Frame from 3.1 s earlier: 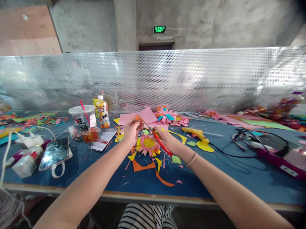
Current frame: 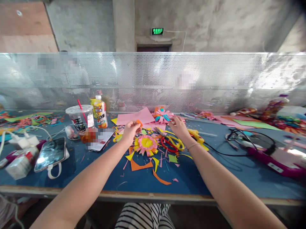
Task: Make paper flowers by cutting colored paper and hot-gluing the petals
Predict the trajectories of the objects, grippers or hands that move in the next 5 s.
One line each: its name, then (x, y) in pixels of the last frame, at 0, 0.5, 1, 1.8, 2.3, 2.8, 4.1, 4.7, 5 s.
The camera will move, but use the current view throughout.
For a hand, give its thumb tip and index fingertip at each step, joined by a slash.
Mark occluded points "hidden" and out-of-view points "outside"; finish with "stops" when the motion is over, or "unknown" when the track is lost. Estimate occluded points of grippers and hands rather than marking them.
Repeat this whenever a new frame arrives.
small orange paper piece: (138, 122) (139, 124) (141, 126) (140, 124) (142, 125) (145, 126) (147, 127) (146, 127) (145, 126)
yellow hot glue gun: (194, 134) (194, 134) (194, 134) (192, 133) (192, 132) (193, 116) (166, 120) (166, 120) (178, 120)
left hand: (142, 124)/(138, 125) (143, 127)/(140, 127) (145, 127)/(142, 128) (143, 126)/(138, 124) (143, 127)/(139, 126) (146, 128)/(142, 128) (149, 131)/(146, 131) (148, 130)/(145, 130) (146, 129)/(143, 129)
right hand: (170, 122)/(170, 119) (169, 125)/(169, 126) (168, 127)/(169, 130) (181, 125)/(177, 122) (187, 134)/(192, 136) (191, 122)/(192, 120) (167, 125)/(170, 122) (166, 125)/(169, 122) (176, 125)/(181, 123)

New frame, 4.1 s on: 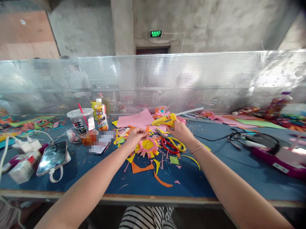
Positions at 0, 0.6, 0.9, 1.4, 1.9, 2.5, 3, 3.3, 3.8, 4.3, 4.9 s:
small orange paper piece: (147, 129) (146, 129) (145, 128) (142, 126) (144, 126) (146, 127) (151, 131) (158, 128) (160, 126) hidden hidden
yellow hot glue gun: (166, 121) (166, 121) (179, 121) (191, 133) stops
pink and yellow paper flower: (147, 146) (147, 146) (147, 146) (147, 146) (147, 146) (147, 146) (147, 146) (148, 145) (149, 141) (150, 137) (149, 133)
left hand: (149, 133)/(146, 133) (149, 132)/(145, 132) (146, 131)/(143, 131) (143, 130)/(141, 130) (145, 130)/(142, 131) (147, 131)/(144, 132) (150, 135)/(145, 132) (148, 144)/(139, 140) (147, 136)/(144, 131) (146, 136)/(145, 124) (145, 133)/(140, 123)
right hand: (167, 126)/(170, 123) (167, 126)/(170, 123) (177, 126)/(181, 124) (156, 136)/(152, 134) (148, 144)/(147, 146) (161, 132)/(158, 132) (152, 129)/(152, 132) (155, 130)/(158, 130) (159, 127)/(158, 127) (163, 125)/(163, 124) (164, 124)/(166, 124)

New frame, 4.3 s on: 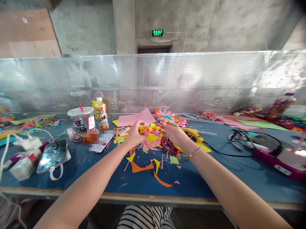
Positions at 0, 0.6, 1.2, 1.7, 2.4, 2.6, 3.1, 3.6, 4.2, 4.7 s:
pink and yellow paper flower: (151, 136) (149, 133) (146, 131) (145, 133) (150, 125) (150, 125) (145, 122) (146, 124) (148, 127) (148, 128)
left hand: (147, 135)/(146, 123) (145, 132)/(141, 122) (144, 129)/(140, 123) (143, 128)/(140, 126) (142, 124)/(143, 122) (147, 130)/(145, 122) (143, 127)/(140, 122) (143, 129)/(139, 123) (141, 131)/(145, 131) (145, 134)/(149, 134)
right hand: (163, 124)/(164, 124) (165, 124)/(167, 123) (164, 125)/(166, 124) (158, 130)/(160, 129) (160, 126)/(163, 127) (160, 126)/(162, 127) (164, 122)/(166, 123) (165, 121)/(165, 122) (165, 124)/(161, 122) (157, 130)/(155, 131)

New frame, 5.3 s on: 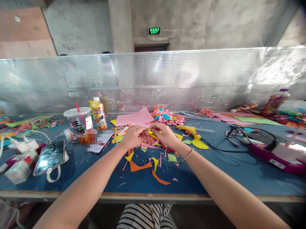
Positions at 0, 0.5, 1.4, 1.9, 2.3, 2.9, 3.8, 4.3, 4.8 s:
pink and yellow paper flower: (147, 133) (151, 140) (151, 140) (151, 140) (151, 140) (149, 130) (146, 123) stops
right hand: (153, 130)/(149, 130) (154, 127)/(152, 128) (153, 128)/(154, 127) (155, 124)/(153, 123) (154, 127)/(153, 126) (153, 134)/(151, 132) (154, 135)/(149, 135) stops

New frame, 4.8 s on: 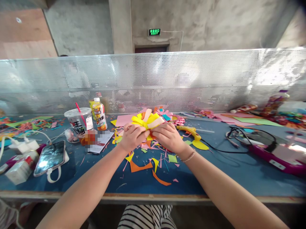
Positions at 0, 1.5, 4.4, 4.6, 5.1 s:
yellow hot glue gun: (190, 131) (190, 131) hidden (173, 115) (162, 127)
pink and yellow paper flower: (146, 123) (144, 122) (153, 139) stops
left hand: (145, 132)/(149, 132) (143, 125)/(140, 120) (150, 138)/(151, 138) (148, 137)/(149, 138) (147, 138)/(147, 138)
right hand: (155, 135)/(150, 135) (157, 124)/(162, 113) unknown

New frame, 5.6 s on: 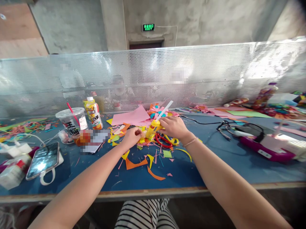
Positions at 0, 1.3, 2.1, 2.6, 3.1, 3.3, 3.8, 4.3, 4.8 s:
yellow hot glue gun: (153, 128) (161, 121) (174, 113) (175, 113) (175, 112) (175, 112) (180, 117) (190, 126) (190, 126)
left hand: (141, 135)/(142, 135) (144, 135)/(145, 136) (146, 142)/(148, 140) (151, 144)/(149, 139) (146, 134)/(144, 137) (146, 134)/(145, 138) (149, 137)/(146, 140) (145, 139)/(146, 135) (138, 128)/(138, 128)
right hand: (159, 128)/(159, 124) (165, 122)/(166, 118) (175, 117)/(180, 114) (175, 117)/(180, 115) (176, 117)/(181, 115) (176, 117)/(181, 115) (179, 121)/(186, 119) (168, 126)/(164, 119) (144, 135)/(143, 126)

